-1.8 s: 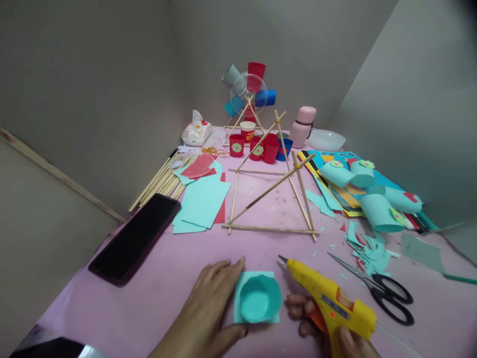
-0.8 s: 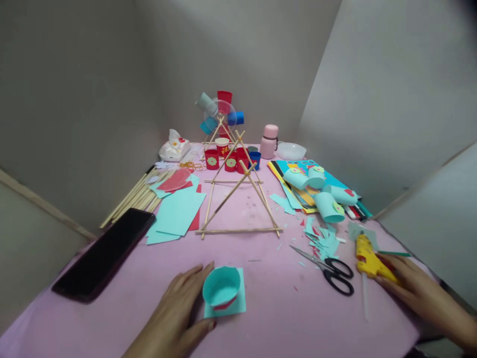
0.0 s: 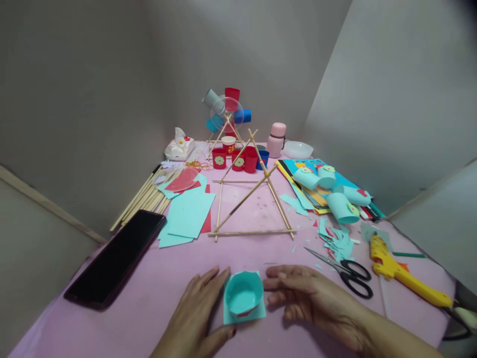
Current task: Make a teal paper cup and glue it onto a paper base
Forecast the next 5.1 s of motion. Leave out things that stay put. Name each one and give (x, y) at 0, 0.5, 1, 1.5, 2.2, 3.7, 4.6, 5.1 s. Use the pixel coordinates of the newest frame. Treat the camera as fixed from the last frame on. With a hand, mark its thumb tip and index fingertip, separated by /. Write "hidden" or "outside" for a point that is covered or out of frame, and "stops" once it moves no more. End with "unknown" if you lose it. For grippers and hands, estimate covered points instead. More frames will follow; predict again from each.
teal paper cup with square base: (244, 295) (232, 304) (231, 288) (254, 284) (260, 290) (254, 286) (252, 291) (261, 262)
left hand: (221, 321)/(228, 275) (222, 321)/(225, 272) (210, 286)/(212, 254) (241, 254)/(246, 268) (237, 260)/(236, 279) unknown
right hand: (274, 278)/(270, 274) (245, 280)/(248, 293) (255, 262)/(262, 280) (269, 258)/(270, 273) (266, 260)/(270, 275) (273, 280)/(276, 281) (273, 281)/(272, 287) (282, 249)/(280, 261)

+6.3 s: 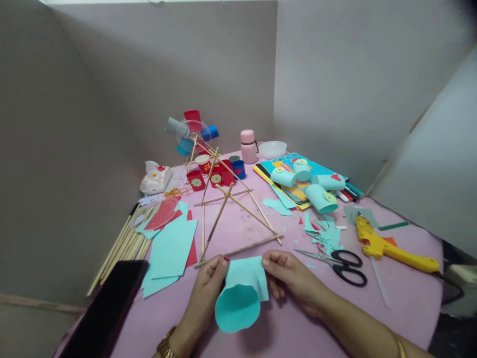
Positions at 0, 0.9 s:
teal paper cup with square base: (241, 296) (259, 297)
left hand: (233, 257)/(225, 276) (231, 263)/(223, 287)
right hand: (259, 259)/(264, 275) (258, 269)/(265, 278)

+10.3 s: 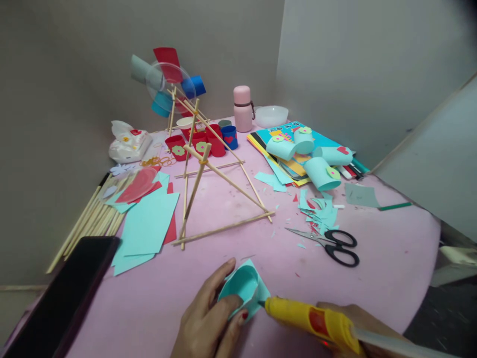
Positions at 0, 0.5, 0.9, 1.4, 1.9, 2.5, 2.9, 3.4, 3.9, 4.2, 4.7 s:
yellow hot glue gun: hidden hidden hidden (327, 277) (330, 264) (317, 262) stops
teal paper cup with square base: (244, 289) (243, 290) (242, 290) (248, 290) (252, 280) (260, 284) (266, 281) (273, 279) (273, 282) stops
left hand: (234, 311)/(245, 308) (234, 312)/(245, 310) (234, 311)/(244, 309) (239, 317)/(244, 306) (248, 315)/(225, 257) (282, 319)/(277, 259) (264, 299)/(280, 265) (265, 295)/(280, 262) (252, 295)/(279, 263) (259, 298)/(280, 263) (254, 292)/(278, 264)

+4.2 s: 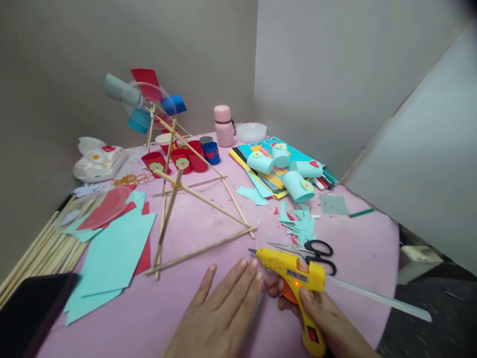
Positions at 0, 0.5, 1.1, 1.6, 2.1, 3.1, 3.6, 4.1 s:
yellow hot glue gun: (296, 276) (296, 277) (295, 276) (295, 276) (355, 227) (346, 231) stops
teal paper cup with square base: (257, 308) (256, 310) (256, 309) (256, 308) (252, 314) (252, 318) stops
left hand: (242, 329)/(263, 286) (237, 322)/(261, 287) (244, 322)/(263, 285) (233, 312)/(262, 283) (250, 326)/(260, 282) (264, 355)/(261, 284) (266, 353)/(262, 282) outside/(261, 282)
right hand: (297, 289)/(277, 285) (295, 287)/(274, 287) (296, 287)/(275, 289) (297, 288)/(275, 287) (353, 240)/(353, 235) (301, 320)/(294, 310) (305, 320)/(296, 316) (305, 319)/(296, 318)

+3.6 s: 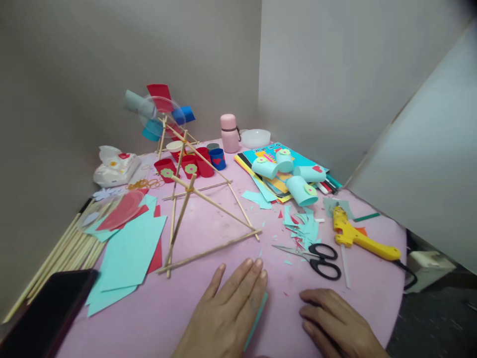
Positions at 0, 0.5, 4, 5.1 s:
teal paper cup with square base: (258, 315) (259, 317) (232, 315) (227, 324)
left hand: (272, 349)/(268, 281) (273, 355)/(267, 281) outside/(209, 296) (208, 315)/(213, 320)
right hand: (311, 321)/(301, 317) (310, 319)/(302, 319) (307, 317)/(299, 314) (259, 301)/(268, 306)

